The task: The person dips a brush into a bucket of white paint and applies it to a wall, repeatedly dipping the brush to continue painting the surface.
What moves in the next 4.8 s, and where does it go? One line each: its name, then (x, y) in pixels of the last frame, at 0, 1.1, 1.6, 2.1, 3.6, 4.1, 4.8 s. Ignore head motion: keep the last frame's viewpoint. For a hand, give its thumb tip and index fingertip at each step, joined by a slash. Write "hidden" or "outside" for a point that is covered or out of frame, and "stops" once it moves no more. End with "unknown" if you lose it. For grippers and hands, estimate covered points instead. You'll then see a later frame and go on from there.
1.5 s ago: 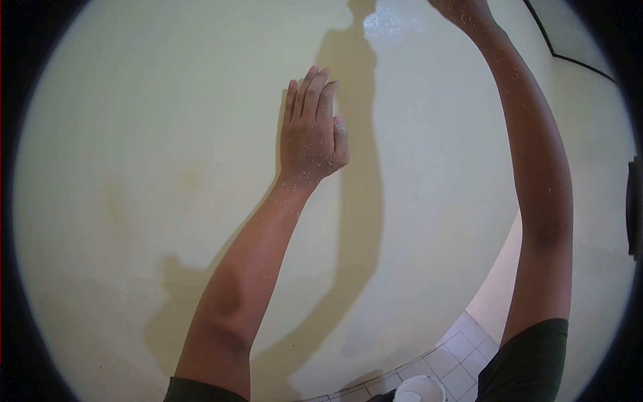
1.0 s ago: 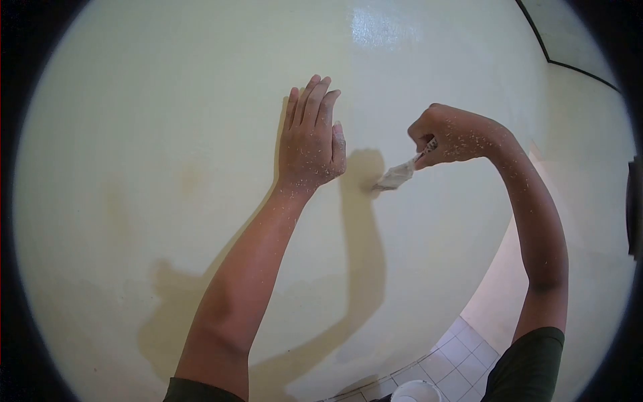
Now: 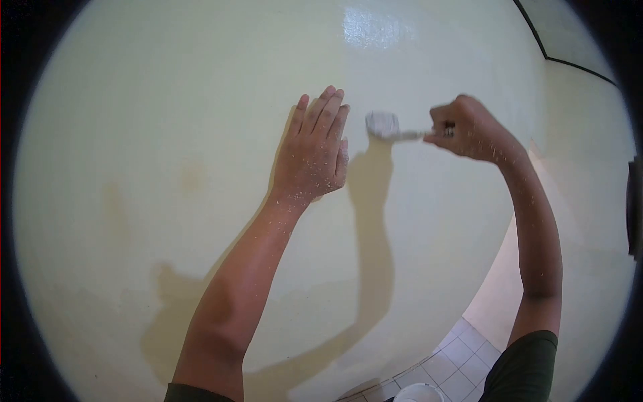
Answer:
paint-covered flat paintbrush: (400, 134) hidden (431, 134) hidden (434, 35) (462, 140) (443, 55)
left hand: (338, 142)/(346, 107) (338, 138)/(345, 103) (332, 140)/(339, 104) (331, 140)/(339, 105) (343, 86)/(353, 64) (350, 92)/(356, 70) (351, 94)/(359, 73)
right hand: (433, 141)/(449, 134) (455, 22)/(468, 28) (450, 125)/(468, 113) (447, 18)/(458, 26) (447, 36)/(458, 43) (471, 125)/(475, 113) (457, 55)/(463, 59)

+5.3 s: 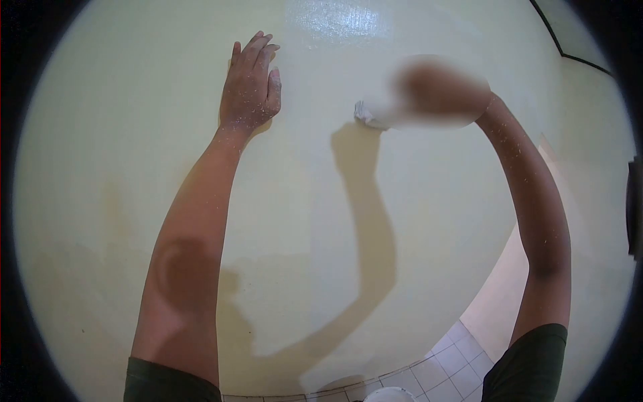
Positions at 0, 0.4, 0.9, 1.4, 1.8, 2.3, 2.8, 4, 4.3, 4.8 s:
paint-covered flat paintbrush: (380, 118) (377, 121) (375, 35) (376, 169) (382, 29) (341, 59) (342, 250) (325, 396) outside outside
right hand: (410, 115)/(420, 105) (400, 107)/(406, 95) (395, 39)/(406, 32) (398, 163)/(409, 151) (397, 24)/(409, 25) (356, 80)/(369, 77) (359, 258)/(366, 252) outside outside outside

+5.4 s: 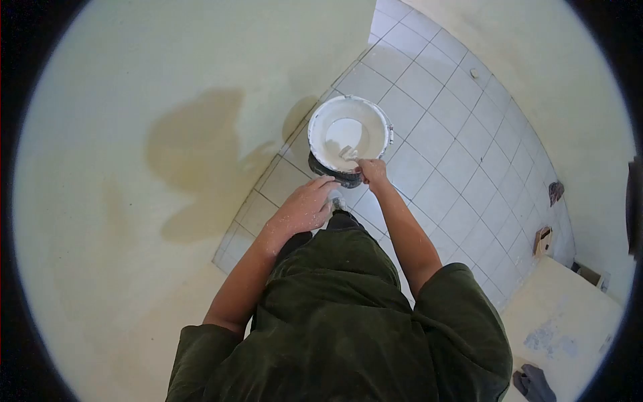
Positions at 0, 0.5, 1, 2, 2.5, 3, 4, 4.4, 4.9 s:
paint-covered flat paintbrush: (352, 157) (350, 148) (346, 146) (361, 153) (359, 157) stops
right hand: (357, 159)/(355, 167) (353, 147)/(351, 152) (348, 146)/(346, 151) (358, 176)/(361, 181) (360, 180)/(364, 183) stops

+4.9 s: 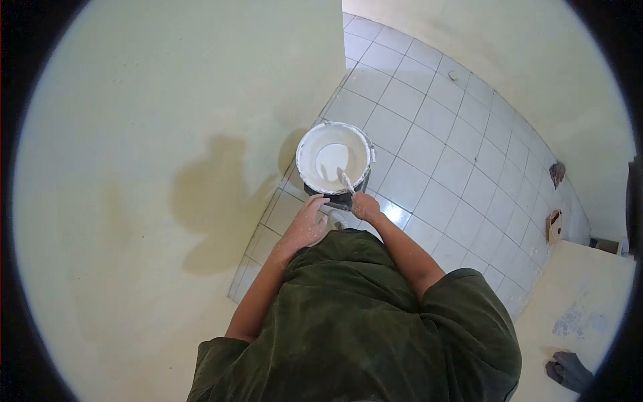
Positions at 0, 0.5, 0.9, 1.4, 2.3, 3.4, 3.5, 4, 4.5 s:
paint-covered flat paintbrush: (347, 182) (346, 177) (352, 183) (352, 182) (323, 167) (193, 221) (200, 223) (178, 190) (195, 177)
left hand: (325, 219)/(327, 201) (325, 220)/(327, 201) (322, 220)/(324, 201) (312, 217)/(313, 198) (275, 223)/(275, 205) (169, 294)/(164, 281) (167, 296)/(161, 281) (118, 258)/(113, 244) (124, 237)/(124, 229)
right hand: (351, 201)/(357, 202) (356, 201)/(359, 200) (358, 203)/(362, 201) (357, 200)/(359, 203) (327, 190)/(324, 185) (201, 241)/(208, 237) (206, 240)/(216, 236) (183, 202)/(198, 211) (198, 183)/(211, 188)

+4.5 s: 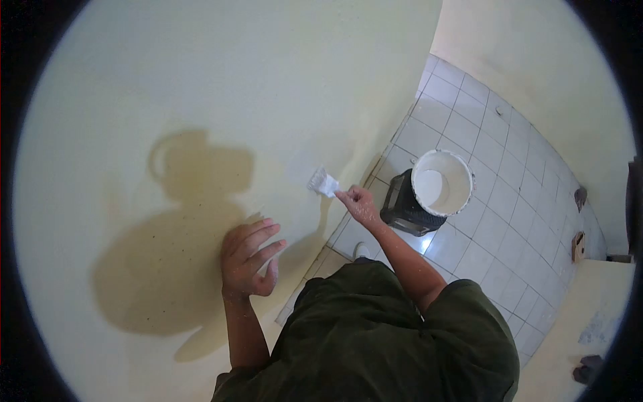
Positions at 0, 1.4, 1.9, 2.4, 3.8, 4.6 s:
paint-covered flat paintbrush: (330, 187) (345, 214) (320, 159) (350, 211) (332, 174) (335, 196)
left hand: (268, 256)/(281, 243) (265, 253)/(284, 249) (264, 249)/(284, 244) (266, 246)/(284, 240) (274, 254)/(291, 241) (299, 264)/(312, 244)
right hand: (336, 194)/(348, 203) (348, 214)/(357, 220) (333, 173)/(350, 188) (348, 212)/(359, 215) (341, 182)/(354, 196) (340, 199)/(351, 207)

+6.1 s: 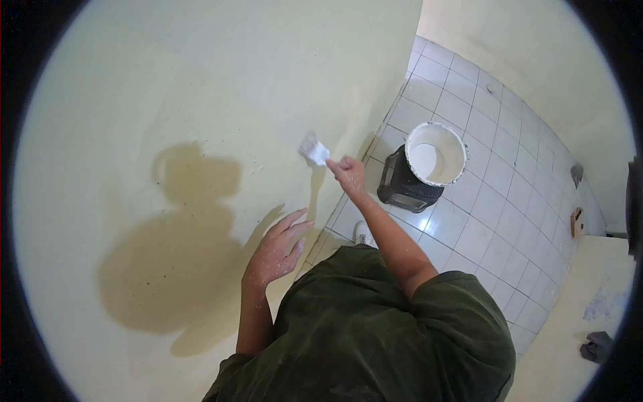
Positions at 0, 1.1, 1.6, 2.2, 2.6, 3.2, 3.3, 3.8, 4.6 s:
paint-covered flat paintbrush: (320, 156) (330, 178) (303, 91) (342, 183) (279, 86) (333, 169) (338, 171) (289, 62) (323, 125)
left hand: (300, 242)/(312, 223) (299, 251)/(310, 232) (297, 258)/(310, 238) (290, 270)/(303, 250) (293, 281)/(306, 264) (306, 255)/(316, 231) (308, 252)/(319, 228) (331, 236)/(342, 212) (349, 226)/(352, 203)
right hand: (326, 163)/(339, 175) (335, 183)/(348, 191) (318, 106)/(344, 125) (339, 181)/(355, 188) (294, 109)/(326, 126) (337, 175)/(350, 184) (341, 174)/(355, 182) (313, 78)/(334, 97) (333, 127)/(350, 136)

